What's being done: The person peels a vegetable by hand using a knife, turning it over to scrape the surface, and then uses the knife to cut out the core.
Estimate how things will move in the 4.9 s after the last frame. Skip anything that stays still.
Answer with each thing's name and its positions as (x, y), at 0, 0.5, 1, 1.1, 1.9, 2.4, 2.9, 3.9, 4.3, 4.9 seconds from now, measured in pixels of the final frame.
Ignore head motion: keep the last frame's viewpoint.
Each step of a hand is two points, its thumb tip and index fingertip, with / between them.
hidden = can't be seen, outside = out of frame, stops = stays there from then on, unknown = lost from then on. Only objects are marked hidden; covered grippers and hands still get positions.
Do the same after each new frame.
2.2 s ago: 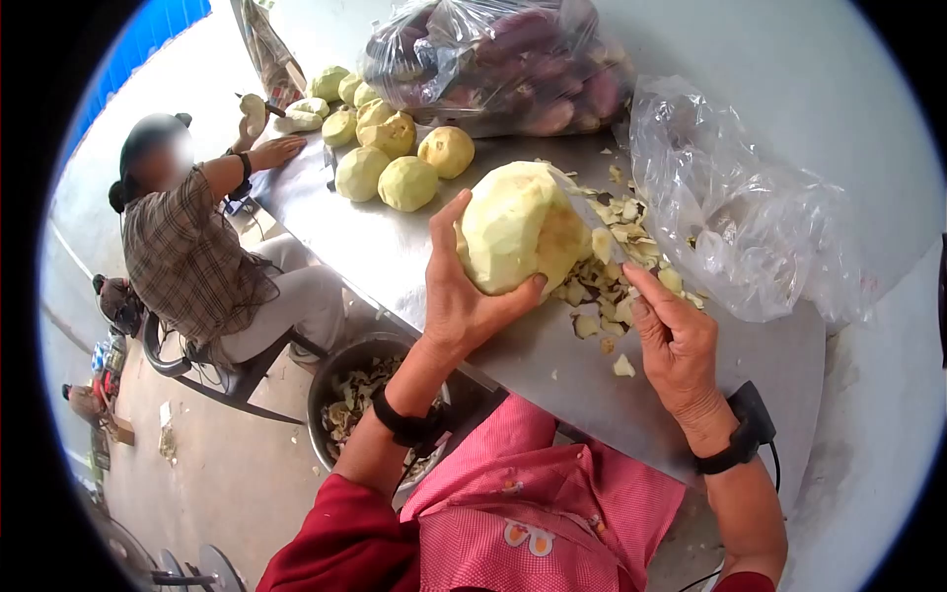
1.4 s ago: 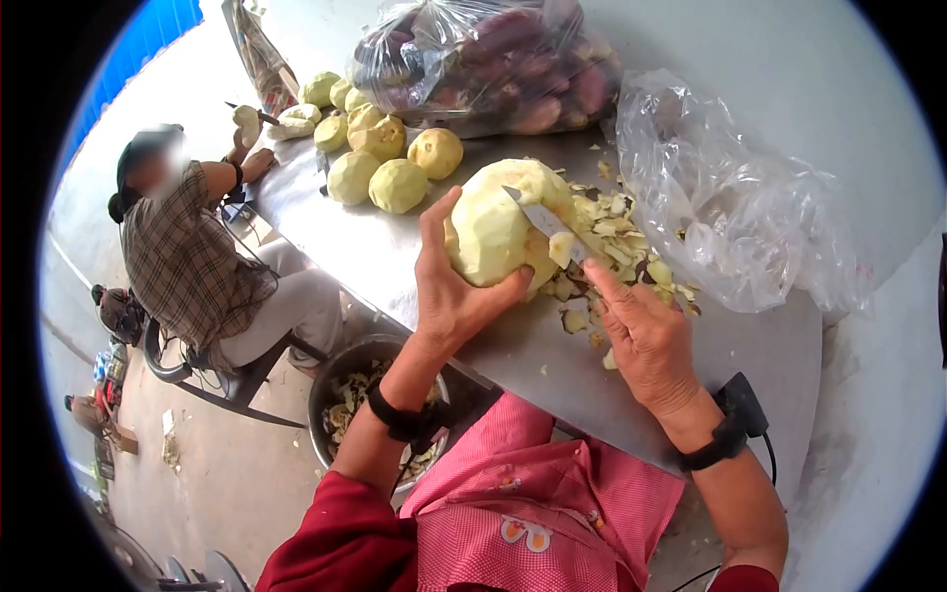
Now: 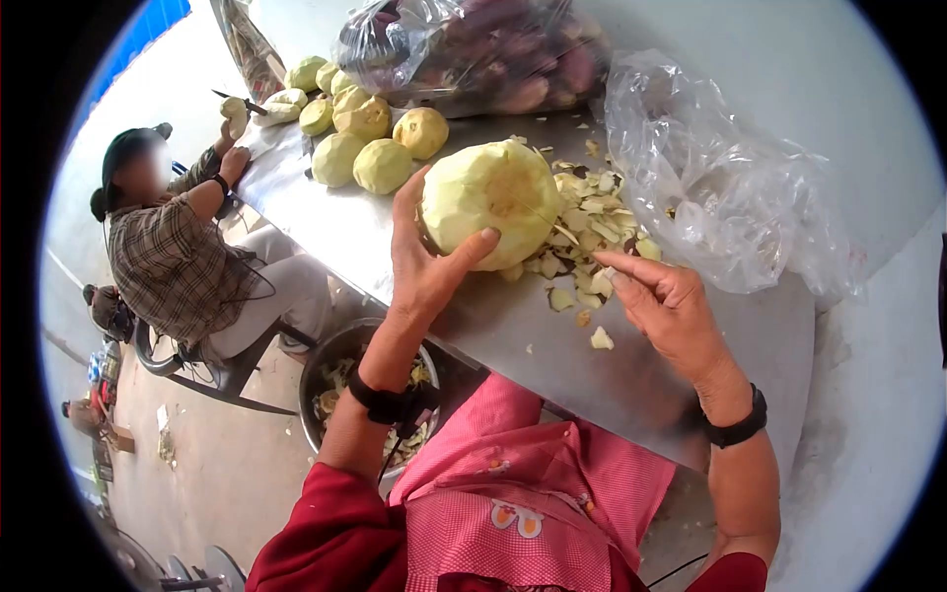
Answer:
large peeled pale yellow vegetable: (490, 204) (488, 203) (485, 193) (481, 192) (482, 188) (494, 188) (503, 185) (500, 186) (489, 184) (484, 197)
steel paring knife: (577, 244) (554, 250) (571, 237) (563, 232) (562, 239) (569, 247) (591, 226) (595, 226) (584, 231) (579, 215)
left hand: (491, 231)/(432, 166) (492, 228)/(430, 169) (481, 208)/(430, 137) (472, 192)/(431, 151) (492, 198)/(434, 145) (508, 216)/(442, 141) (511, 208)/(459, 129) (511, 216)/(458, 131) (502, 199)/(446, 151) (468, 183)/(458, 168)
right hand: (610, 277)/(595, 255) (609, 297)/(593, 259) (625, 281)/(607, 244) (611, 279)/(594, 239) (616, 291)/(599, 248) (622, 295)/(604, 256) (643, 273)/(621, 238) (645, 278)/(624, 243) (624, 278)/(612, 242) (635, 278)/(612, 236)

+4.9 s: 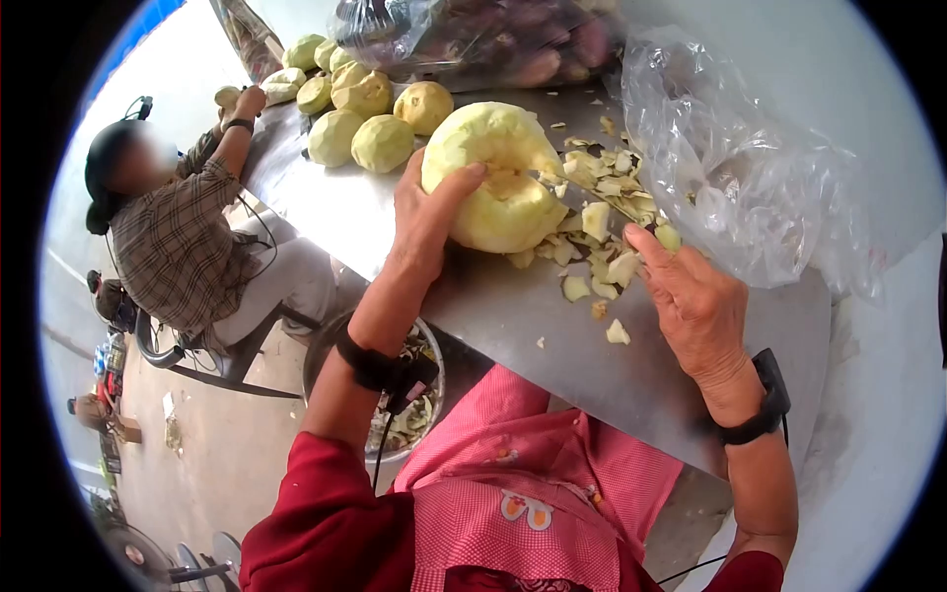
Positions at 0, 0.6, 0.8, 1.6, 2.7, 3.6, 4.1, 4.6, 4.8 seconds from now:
large peeled pale yellow vegetable: (493, 176) (499, 183) (497, 183) (484, 176) (493, 186) (483, 181) (472, 171) (473, 177) (455, 159)
steel paring knife: (598, 198) (605, 208) (611, 204) (604, 222) (634, 198) (615, 220) (596, 212) (632, 196) (619, 193)
left hand: (475, 162)/(464, 144) (474, 167)/(472, 142) (467, 163)/(467, 145) (437, 151)/(458, 145) (467, 176)/(453, 134) (435, 149)/(429, 128) (395, 144)/(449, 128) (398, 145)/(461, 131) (379, 155)/(460, 127)
right hand: (656, 269)/(634, 224) (644, 257)/(638, 214) (656, 254)/(638, 228) (646, 272)/(629, 245) (680, 237)/(656, 225) (640, 269)/(635, 224) (646, 267)/(620, 242) (665, 252)/(647, 222) (655, 268)/(646, 229)

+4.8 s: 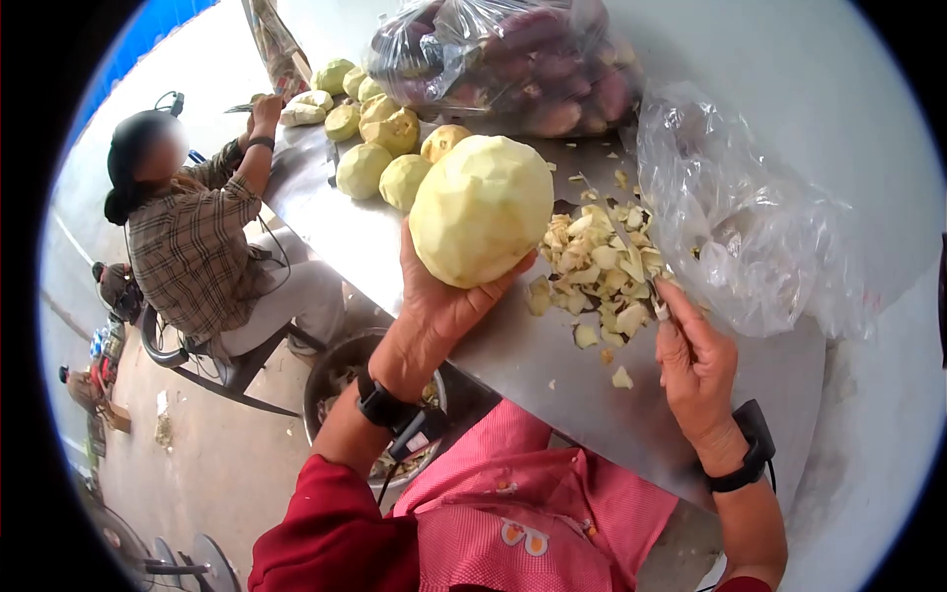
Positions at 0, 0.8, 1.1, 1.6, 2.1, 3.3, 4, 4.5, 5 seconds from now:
large peeled pale yellow vegetable: (482, 209) (506, 234) (495, 223) (526, 251) (554, 276) (540, 250) (528, 250) stops
steel paring knife: (630, 252) (650, 250) (645, 254) (570, 311) (592, 281) (575, 288) (631, 270) (635, 264) (592, 278)
left hand: (413, 198)/(489, 178) (436, 219)/(514, 214) (437, 219)/(524, 216) (471, 251)/(556, 237) (501, 271)/(583, 254) (482, 263)/(547, 256) (473, 261)/(543, 244) (469, 259)/(544, 244) (481, 252)/(524, 237)
right hand: (659, 320)/(652, 285) (666, 308)/(659, 272) (664, 315)/(658, 279) (626, 372)/(635, 324) (638, 353)/(646, 306) (621, 362)/(621, 318) (653, 332)/(659, 286) (658, 315)/(656, 280) (639, 344)/(640, 301)

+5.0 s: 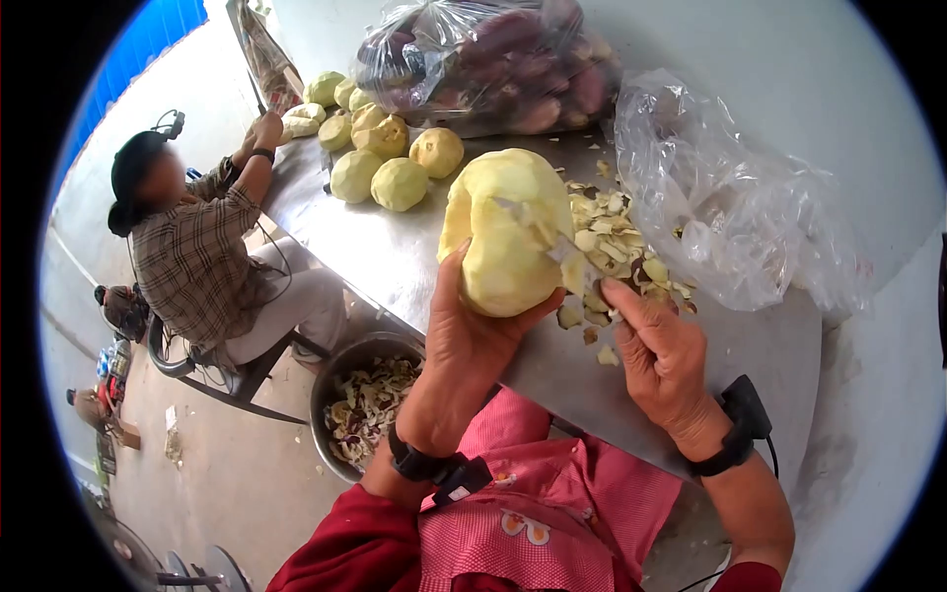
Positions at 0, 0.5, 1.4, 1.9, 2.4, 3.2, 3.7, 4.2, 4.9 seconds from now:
large peeled pale yellow vegetable: (506, 231) (498, 226) (521, 248) (488, 236) (446, 210) (417, 212) (410, 210) (408, 208) (432, 208)
steel paring knife: (564, 253) (608, 242) (565, 262) (617, 242) (589, 270) (552, 273) (526, 263) (522, 242) (535, 210)
pile of vegetable peelings: (613, 249) (613, 249) (613, 249) (613, 249) (613, 249) (544, 243) (539, 235) (555, 225) (561, 242)
left hand: (459, 236)/(502, 223) (457, 235)/(481, 215) (496, 252)/(478, 236) (459, 242)/(445, 223) (428, 225)/(402, 216) (387, 230)/(380, 225) (380, 230)/(380, 226) (377, 229)/(384, 223) (413, 226)/(425, 203)
right hand: (616, 315)/(610, 271) (632, 299)/(630, 253) (614, 323)/(601, 281) (640, 282)/(637, 250) (625, 297)/(612, 282) (593, 292)/(582, 269) (562, 286)/(550, 263) (547, 264)/(540, 245) (563, 261)/(560, 221)

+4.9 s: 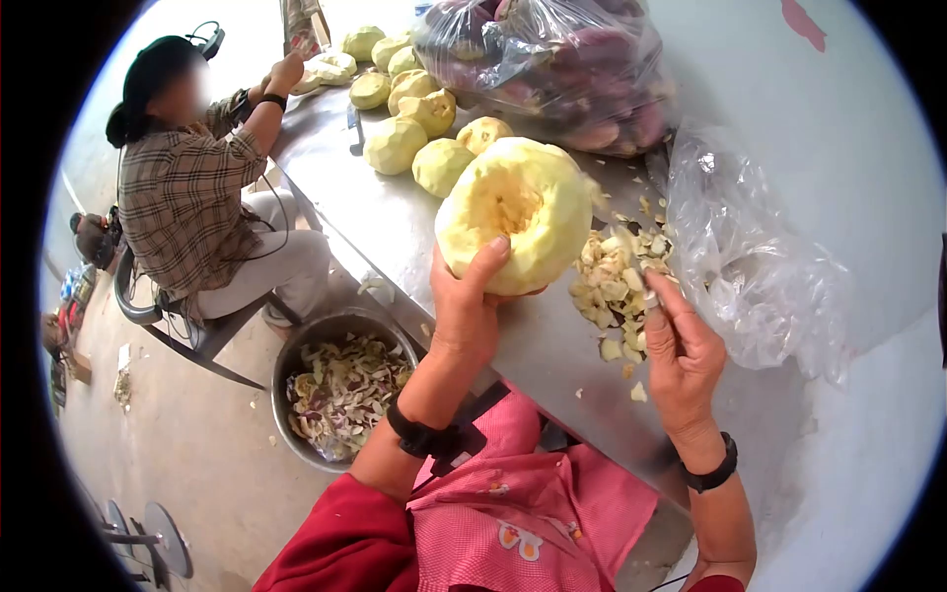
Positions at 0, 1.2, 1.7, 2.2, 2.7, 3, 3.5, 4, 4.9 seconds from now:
large peeled pale yellow vegetable: (513, 215) (555, 255) (555, 262) (567, 274) (567, 279) (560, 272) (559, 271) (561, 270) (548, 255)
steel paring knife: (629, 252) (645, 272) (643, 257) (614, 272) (615, 265) (651, 257) (618, 275) (630, 269) (604, 297)
left hand: (499, 233)/(496, 203) (539, 258)/(510, 226) (545, 269)/(508, 228) (563, 284)/(520, 229) (567, 292)/(524, 229) (554, 279)/(515, 230) (540, 261)/(511, 227) (542, 256)/(513, 226) (503, 231)/(503, 217)
right hand: (644, 308)/(650, 270) (660, 317)/(664, 284) (667, 306)/(655, 279) (650, 328)/(654, 292) (645, 326)/(650, 289) (665, 314)/(667, 282) (658, 325)/(658, 296) (660, 318)/(662, 285) (644, 343)/(647, 315)

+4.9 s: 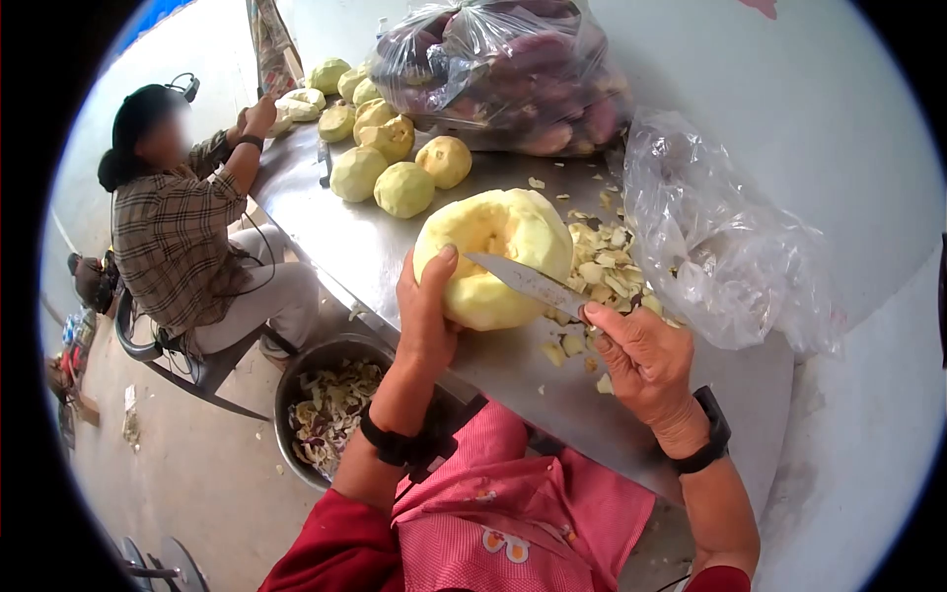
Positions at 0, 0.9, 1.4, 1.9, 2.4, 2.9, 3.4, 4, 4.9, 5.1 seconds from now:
large peeled pale yellow vegetable: (493, 258) (508, 275) (508, 275) (502, 276) (471, 241) (494, 250) (498, 245) (500, 233) (505, 225) (507, 226)
steel paring knife: (546, 290) (590, 259) (584, 264) (625, 253) (580, 284) (558, 303) (546, 319) (563, 302) (571, 302) (589, 301)
left hand: (442, 239)/(450, 228) (473, 258)/(465, 233) (480, 259)/(471, 235) (464, 253)/(470, 232) (473, 244)/(417, 185) (508, 267)/(458, 187) (512, 246)/(457, 181) (516, 302)/(452, 186) (520, 285)/(448, 182) (522, 290)/(447, 183)
right hand: (596, 332)/(588, 302) (623, 302)/(621, 271) (615, 303)/(611, 271) (641, 285)/(639, 260) (638, 307)/(617, 291) (597, 336)/(587, 314) (587, 350)/(577, 320) (613, 315)/(579, 320) (613, 323)/(595, 319) (632, 316)/(616, 314)

